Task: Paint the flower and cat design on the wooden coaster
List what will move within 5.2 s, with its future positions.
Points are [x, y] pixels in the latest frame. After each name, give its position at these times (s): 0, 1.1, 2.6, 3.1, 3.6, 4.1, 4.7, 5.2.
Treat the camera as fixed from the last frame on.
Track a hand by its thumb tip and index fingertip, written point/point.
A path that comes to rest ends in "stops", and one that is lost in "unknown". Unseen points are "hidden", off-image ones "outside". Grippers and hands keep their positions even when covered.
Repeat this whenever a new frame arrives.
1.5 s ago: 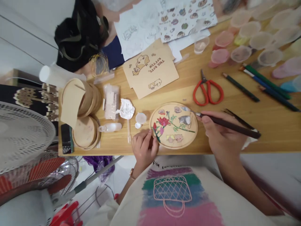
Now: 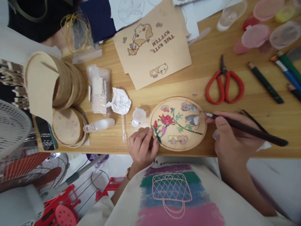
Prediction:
dark-handled palette knife: [242, 127] [242, 127] [242, 125] outside [289, 169] [243, 168] [251, 173] outside
white wiping tissue: [263, 144] [263, 144] [263, 144] [263, 144] [263, 144] [244, 149] [250, 144] [238, 140]
left hand: [155, 138]/[155, 129] [155, 137]/[155, 129] [154, 137]/[155, 130] [154, 137]/[155, 130] [152, 138]/[152, 129] [227, 163]/[227, 154] [236, 154]/[238, 145] [174, 156]/[165, 148]
right hand: [215, 116]/[215, 112] [215, 115]/[216, 112] [215, 114]/[214, 111] outside [270, 157]/[265, 147] [237, 164]/[238, 157] [242, 166]/[242, 161] outside

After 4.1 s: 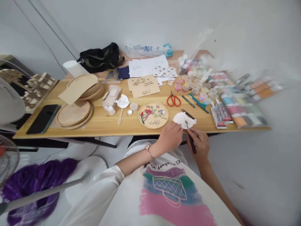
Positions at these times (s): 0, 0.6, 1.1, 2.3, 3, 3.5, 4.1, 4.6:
dark-handled palette knife: [190, 137] [193, 137] [211, 124] [180, 102] [186, 129] [185, 126] [187, 124] [181, 120]
painted round wooden coaster: [154, 115] [154, 115] [154, 115] [151, 109] stops
white wiping tissue: [184, 120] [187, 119] [179, 111] stops
left hand: [181, 133]/[182, 131] [185, 129]/[186, 127] [152, 129]/[147, 120] [146, 120]/[138, 114] [141, 120]/[139, 113] [147, 125]/[142, 116] [146, 121]/[141, 111] [145, 120]/[142, 111]
right hand: [188, 136]/[187, 131] [189, 135]/[187, 130] [203, 119]/[198, 117] [174, 101]/[172, 99] [182, 128]/[183, 125] [182, 125]/[180, 121] [186, 123]/[180, 122] [179, 118]/[174, 117]

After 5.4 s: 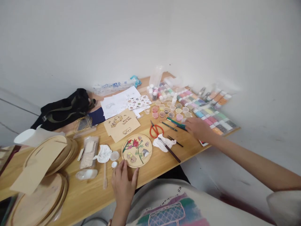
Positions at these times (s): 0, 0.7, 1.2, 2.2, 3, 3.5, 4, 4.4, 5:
small cup of yellow color: hidden [162, 107] [160, 104] [155, 168] [153, 166] [149, 153] [150, 143] [161, 105] [161, 107]
left hand: [135, 168]/[128, 160] [136, 168]/[127, 159] [135, 168]/[128, 160] [148, 166]/[155, 160] [148, 167]/[151, 161] [147, 149]/[146, 149] [149, 140]/[149, 140] [138, 146]/[141, 142] [139, 149]/[140, 145]
right hand: [184, 127]/[182, 127] [171, 108]/[173, 105] [159, 106]/[160, 103] [158, 165]/[148, 165] [150, 157]/[147, 159] [150, 156]/[143, 149] [151, 147]/[146, 140] [157, 106]/[160, 102] [157, 108]/[160, 105]

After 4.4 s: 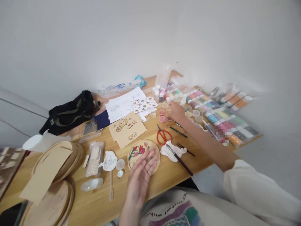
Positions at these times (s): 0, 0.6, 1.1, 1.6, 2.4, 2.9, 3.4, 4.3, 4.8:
clear bag of colored sand bottles: [200, 102] [200, 102] [200, 102] [200, 102] [200, 102] [200, 102] [200, 102] [201, 100] [206, 94]
left hand: [147, 160]/[148, 152] [147, 162]/[148, 155] [153, 164]/[153, 157] [153, 163]/[154, 157] [158, 157]/[158, 156] unknown
right hand: [165, 110]/[168, 105] [164, 112]/[167, 108] [187, 115]/[190, 112] [184, 116]/[187, 113] [189, 95]/[191, 93] [189, 89]/[191, 90] unknown

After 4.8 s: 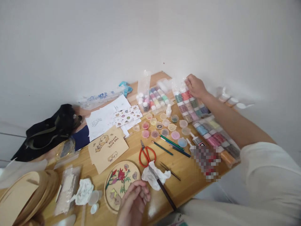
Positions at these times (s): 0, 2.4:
left hand: [140, 187]/[143, 186] [147, 218]/[162, 196]
right hand: [184, 80]/[183, 83] [187, 183]/[176, 167]

